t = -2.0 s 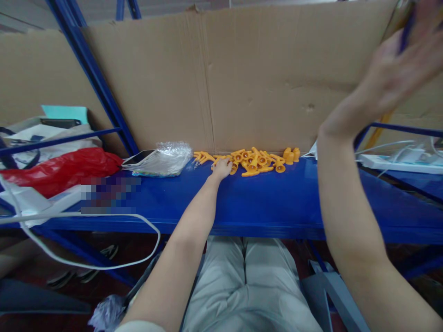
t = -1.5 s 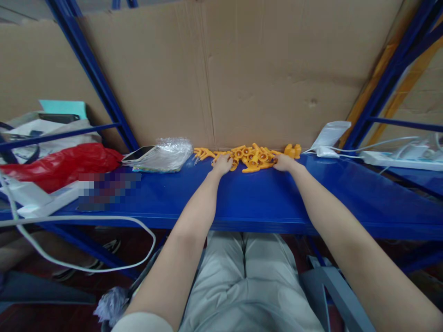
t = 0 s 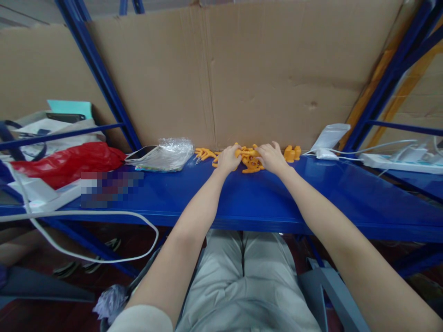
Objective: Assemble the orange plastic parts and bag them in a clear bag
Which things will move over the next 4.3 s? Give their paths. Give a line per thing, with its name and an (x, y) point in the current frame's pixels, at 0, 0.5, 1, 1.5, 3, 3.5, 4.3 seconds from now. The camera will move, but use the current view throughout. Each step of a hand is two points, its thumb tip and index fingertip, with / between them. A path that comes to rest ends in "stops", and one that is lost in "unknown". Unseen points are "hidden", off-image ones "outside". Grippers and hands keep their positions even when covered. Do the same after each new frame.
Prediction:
left hand: (238, 153)/(240, 149) (241, 158)/(241, 154) (239, 158)/(241, 153) (240, 158)/(242, 154) (243, 152)/(246, 134) (241, 150)/(245, 133) (240, 149)/(242, 135)

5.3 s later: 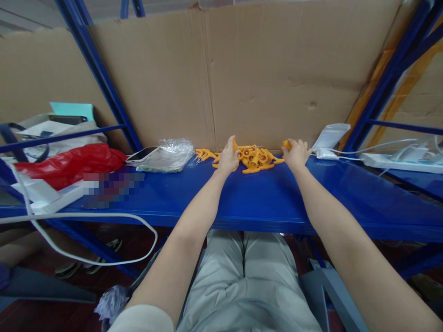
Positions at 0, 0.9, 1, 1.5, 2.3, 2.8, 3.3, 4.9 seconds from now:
orange plastic T-handle: (235, 147) (236, 147) (236, 148) (236, 148) (245, 149) (249, 145) (252, 143) (214, 145)
orange plastic socket cap: (287, 145) (293, 162) (292, 162) stops
left hand: (237, 150)/(235, 135) (237, 151)/(236, 136) (237, 151)/(236, 136) (236, 152)/(237, 137) (241, 153)/(245, 141) (248, 151)/(247, 142) (255, 155)/(256, 148) (217, 154)/(215, 149)
right hand: (285, 147)/(286, 141) (290, 161)/(295, 154) (288, 161)/(293, 156) (289, 155)/(292, 150) (251, 162)/(253, 159) (251, 156)/(253, 155) (252, 153)/(253, 152) (256, 156)/(254, 155)

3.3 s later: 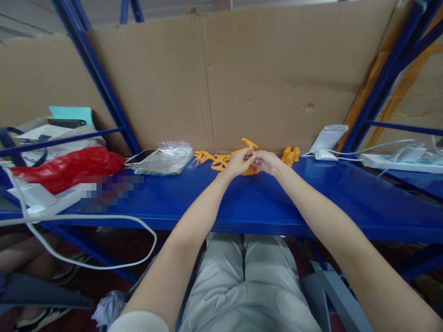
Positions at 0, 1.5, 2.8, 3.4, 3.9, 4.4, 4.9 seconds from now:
orange plastic T-handle: (250, 145) (213, 147) hidden (208, 155) stops
orange plastic T-handle: hidden hidden (223, 162) (231, 140) (234, 152) stops
orange plastic socket cap: hidden (232, 167) (233, 167) (249, 141) (249, 147) (250, 151) (253, 153)
left hand: (254, 157)/(254, 150) (216, 156)/(214, 152) (218, 164)/(226, 162) (226, 146)/(231, 136) (230, 157)/(232, 148) stops
right hand: (250, 155)/(252, 154) (254, 158)/(252, 157) (252, 160)/(249, 161) (250, 146)/(246, 149) (250, 140)/(250, 149) (247, 152)/(249, 149) (254, 158)/(249, 150)

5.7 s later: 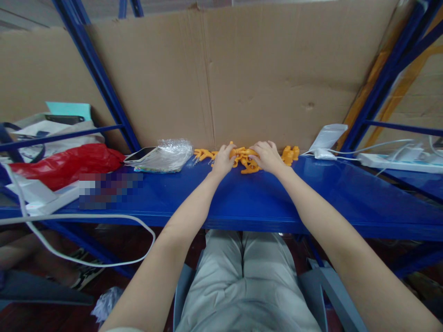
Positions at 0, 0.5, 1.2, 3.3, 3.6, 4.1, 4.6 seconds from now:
orange plastic T-handle: (236, 150) (237, 152) (239, 152) (233, 157) (235, 158) (240, 152) (252, 138)
orange plastic socket cap: (251, 151) (252, 153) (252, 153) (296, 158) (294, 153) (297, 157) (297, 157)
left hand: (233, 156)/(237, 147) (235, 158)/(239, 149) (236, 157)/(239, 148) (234, 160)/(233, 154) (231, 160)/(236, 153) (230, 158)/(241, 150) (247, 155)/(252, 146)
right hand: (251, 154)/(247, 150) (252, 157)/(250, 151) (253, 155)/(250, 152) (293, 164)/(293, 162) (292, 148)/(287, 146) (238, 160)/(244, 167) (248, 149)/(253, 152)

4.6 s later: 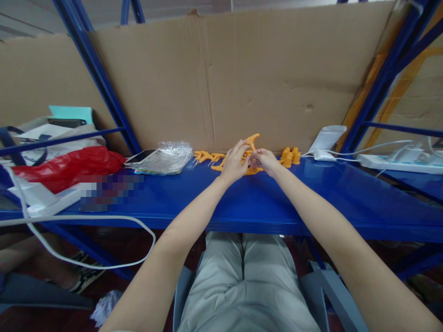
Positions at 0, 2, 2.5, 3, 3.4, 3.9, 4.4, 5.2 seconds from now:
orange plastic T-handle: (251, 140) (217, 152) stops
orange T-handle with socket cap: hidden hidden hidden (220, 161) (218, 158) (242, 155) (242, 157) (240, 149)
left hand: (246, 157)/(251, 148) (213, 158)/(214, 162) (219, 161)/(216, 163) (223, 169)/(215, 166) (221, 165)/(214, 164) (238, 160)/(236, 161) (237, 161)/(234, 154) (230, 150)/(234, 141)
right hand: (247, 151)/(252, 154) (251, 153)/(250, 152) (250, 155)/(250, 154) (250, 155)/(248, 156) (249, 156)/(248, 156) (251, 144)/(250, 145) (249, 145)/(252, 149) (248, 144)/(253, 154)

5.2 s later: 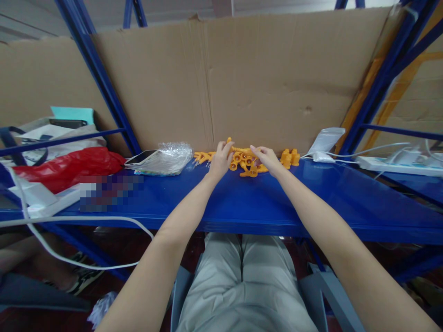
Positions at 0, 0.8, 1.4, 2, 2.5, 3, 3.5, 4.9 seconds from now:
left hand: (229, 152)/(233, 143) (233, 154)/(238, 146) (231, 158)/(237, 150) (233, 164)/(235, 157) (234, 158)/(240, 151) stops
right hand: (247, 145)/(252, 155) (249, 157)/(248, 154) (250, 157)/(248, 155) (249, 160)/(247, 158) (250, 160)/(249, 156) stops

